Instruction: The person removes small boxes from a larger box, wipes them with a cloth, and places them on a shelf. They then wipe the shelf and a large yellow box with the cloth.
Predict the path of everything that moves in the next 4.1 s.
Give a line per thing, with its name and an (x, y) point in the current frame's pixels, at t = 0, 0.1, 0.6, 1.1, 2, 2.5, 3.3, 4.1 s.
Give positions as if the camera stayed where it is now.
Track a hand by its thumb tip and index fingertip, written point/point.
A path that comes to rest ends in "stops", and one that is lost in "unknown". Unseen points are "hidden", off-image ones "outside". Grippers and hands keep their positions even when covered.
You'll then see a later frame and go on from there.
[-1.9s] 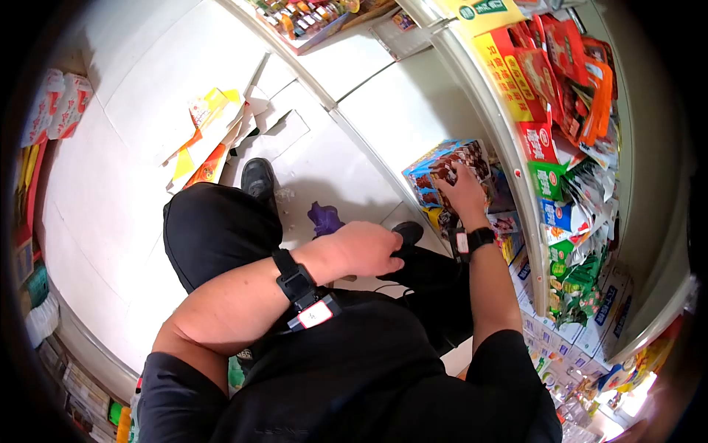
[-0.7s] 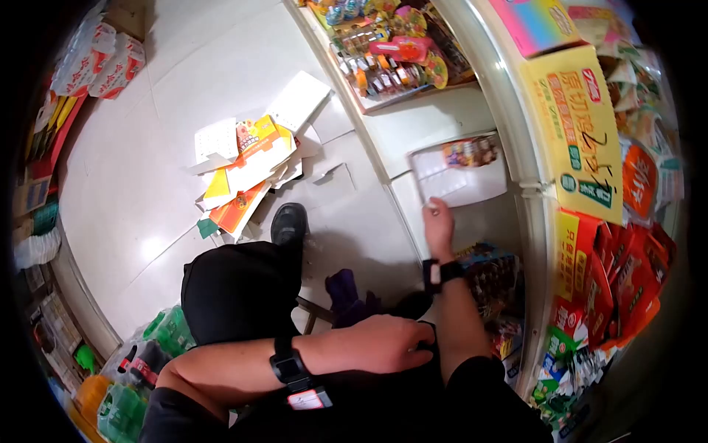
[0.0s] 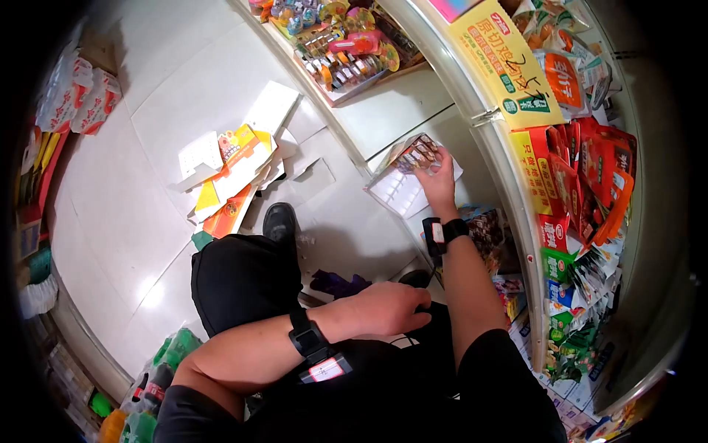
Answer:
purple cloth: (337, 285) (337, 285) (337, 285) (340, 299) (344, 327) (413, 338) (439, 357) (428, 360)
white cardboard display box with pink edges: (412, 179) (410, 178) (396, 223) outside stops
small orange and brown snack box: (424, 155) (423, 155) (426, 205) (438, 339) (463, 372) (468, 396) (467, 408) (465, 407)
bunch of small orange and brown snack boxes: (417, 154) (416, 154) (421, 199) (432, 337) (459, 375) (450, 404) (449, 416) (447, 414)
left hand: (426, 316)/(423, 305) (424, 315)/(421, 303) (402, 255)/(398, 221) (388, 329)/(395, 288) (447, 428)/(458, 378) (433, 415)/(447, 386) (431, 415)/(447, 395) (422, 413)/(440, 400)
right hand: (417, 165)/(437, 146) (417, 165)/(435, 146) (427, 208)/(443, 190) (444, 332)/(458, 293) (410, 409)/(407, 389) (471, 416)/(474, 400) (474, 439)/(492, 436) outside

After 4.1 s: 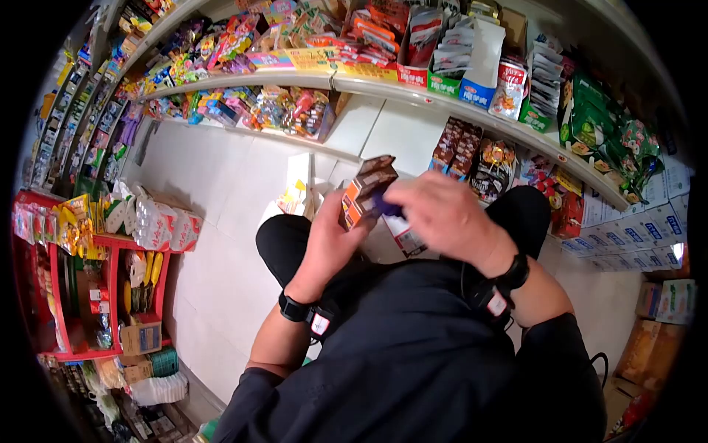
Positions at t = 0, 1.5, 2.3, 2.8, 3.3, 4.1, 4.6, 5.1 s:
purple cloth: (386, 203) (439, 183) (442, 179) (400, 242) (363, 211) (374, 221) (380, 226) (382, 231)
small orange and brown snack box: (372, 184) (379, 177) (382, 181) (402, 174) (471, 152) (526, 177) (523, 178) (518, 177)
bunch of small orange and brown snack boxes: (364, 197) (372, 201) (351, 202) (366, 192) (328, 198) (354, 207) stops
left hand: (371, 223)/(361, 195) (369, 226)/(358, 185) (360, 219)/(365, 184) (363, 187)/(387, 172) (309, 189)/(333, 169) (335, 204)/(356, 187) stops
right hand: (405, 214)/(388, 201) (439, 180)/(427, 160) (441, 162)/(433, 147) (431, 146)/(402, 138) (488, 126)/(443, 113) (525, 130)/(476, 120) (533, 114)/(489, 105) (526, 115)/(484, 107)

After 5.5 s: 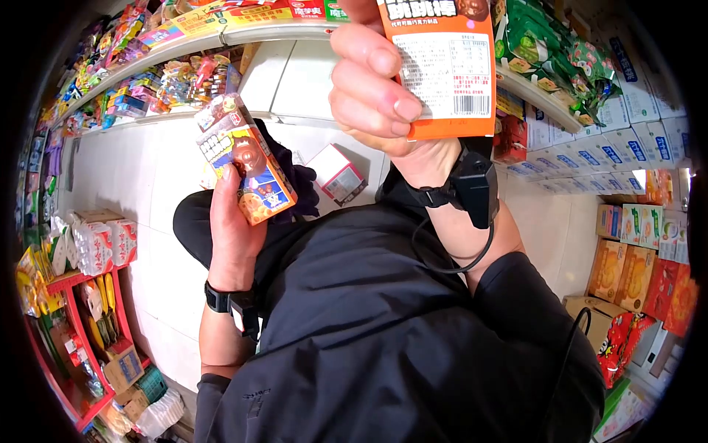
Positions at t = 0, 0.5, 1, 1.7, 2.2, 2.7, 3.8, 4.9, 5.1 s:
purple cloth: (293, 177) (297, 184) (300, 185) (297, 184) (299, 185) (298, 186) (296, 195) (267, 163) (263, 143)
small orange and brown snack box: (440, 64) (442, 64) (444, 60) (436, 69) (434, 72) (434, 72) (424, 68) (386, 98) (383, 99)
bunch of small orange and brown snack boxes: (246, 162) (247, 164) (247, 163) (248, 164) (249, 167) (249, 169) (243, 174) (272, 117) (264, 103)
left hand: (222, 168)/(244, 142) (225, 168)/(247, 143) (226, 167)/(247, 144) (225, 166)/(249, 144) (230, 168)/(252, 148) (229, 169)/(251, 149) (222, 174)/(245, 151) (280, 119)/(291, 119) (275, 105)/(286, 106)
right hand: outside outside outside outside (441, 1)/outside outside outside (388, 98)/(394, 100) (386, 103)/(392, 103)

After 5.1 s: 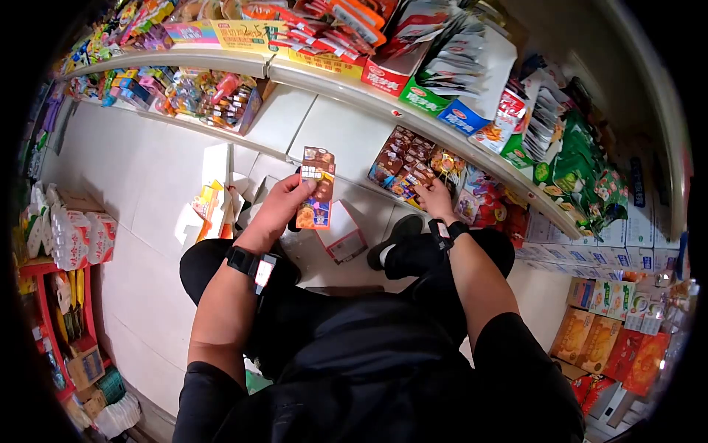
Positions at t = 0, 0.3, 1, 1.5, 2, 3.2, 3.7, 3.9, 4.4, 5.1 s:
purple cloth: (294, 219) (306, 215) (318, 170) (319, 170) (321, 189) (319, 177) (314, 174) (308, 176) (281, 186) (256, 191)
white cardboard display box with pink edges: (342, 234) (342, 234) (342, 234) (342, 234) (342, 234) (342, 234) (342, 234) (342, 234) (334, 221) (321, 201)
small orange and brown snack box: (414, 182) (407, 183) (405, 181) (391, 175) hidden hidden hidden hidden hidden hidden
bunch of small orange and brown snack boxes: (315, 189) (318, 179) (320, 183) (323, 185) (405, 152) (409, 143) (389, 139) (389, 139) hidden hidden
left hand: (316, 180)/(325, 180) (324, 179)/(330, 181) (333, 187)/(336, 188) (329, 176)/(332, 190) (328, 182)/(327, 200) (327, 186)/(324, 196) (324, 185)/(319, 193) (318, 188)/(313, 194) (309, 196)/(306, 197) (293, 199)/(274, 192)
right hand: (414, 184)/(419, 183) (411, 186)/(415, 183) (406, 185)/(418, 181) (346, 204)/(342, 206) (416, 149)/(414, 151) (421, 134)/(432, 126) (379, 176)/(379, 167) (356, 187)/(355, 178) (348, 217)/(355, 208) (339, 202)/(344, 195)

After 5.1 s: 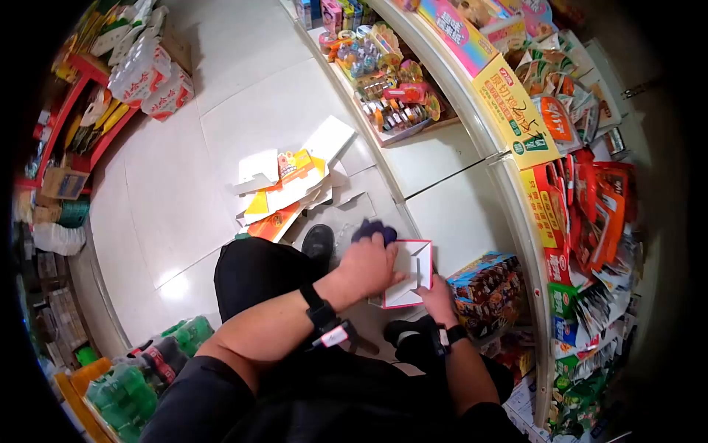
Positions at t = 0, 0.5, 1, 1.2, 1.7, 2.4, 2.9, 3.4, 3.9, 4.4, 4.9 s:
purple cloth: (374, 233) (379, 264) (295, 347) (279, 379) (233, 367) (141, 325) (178, 212) (98, 171) (83, 310) (90, 366) (129, 412)
white cardboard display box with pink edges: (406, 272) (399, 315) (395, 379) (385, 377) (379, 392) (345, 301) (383, 220) (396, 237) (331, 164) (272, 188) (272, 188)
left hand: (403, 274)/(388, 248) (396, 300)/(379, 268) (371, 386)/(359, 363) (382, 412)/(369, 389) outside (110, 321)/(138, 301) (102, 179)/(120, 169) (77, 161)/(90, 146) (54, 296)/(62, 289) (60, 360)/(68, 352) (77, 397)/(86, 392)
right hand: (419, 285)/(425, 279) (424, 340)/(434, 331) (406, 386)/(425, 368) (405, 401)/(412, 388) (399, 440)/(397, 434) (487, 359)/(478, 351) (493, 299)/(479, 294) (447, 238)/(444, 232) (377, 176)/(376, 165) (395, 201)/(401, 176) (430, 294)/(424, 265)

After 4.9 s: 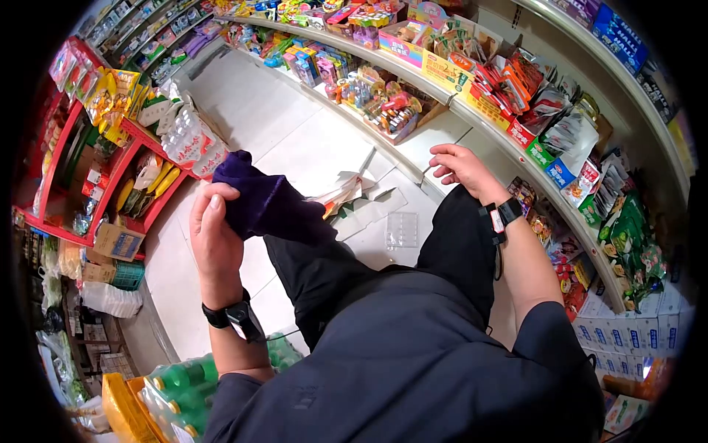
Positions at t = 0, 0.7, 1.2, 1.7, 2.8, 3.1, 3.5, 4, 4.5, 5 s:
purple cloth: (265, 203) (216, 240) (249, 236) (424, 178) (467, 171) (465, 125) (456, 121) (446, 128) (419, 142) (420, 160)
left hand: (214, 194)/(229, 190) (180, 241)/(194, 234) (187, 227)/(213, 191) (358, 134)/(362, 124) (370, 138)/(376, 134) (366, 134)/(369, 132) (367, 135)/(369, 134) (364, 138)/(367, 135) (371, 148)/(377, 146) (377, 157)/(382, 154)
right hand: (437, 153)/(430, 150) (364, 191)/(361, 186) (340, 253)/(317, 223) (457, 198)/(435, 171) (465, 175)/(472, 166) (462, 129)/(467, 126) (453, 120)/(454, 115) (442, 121)/(444, 116) (417, 141)/(416, 134) (419, 162)/(412, 157)

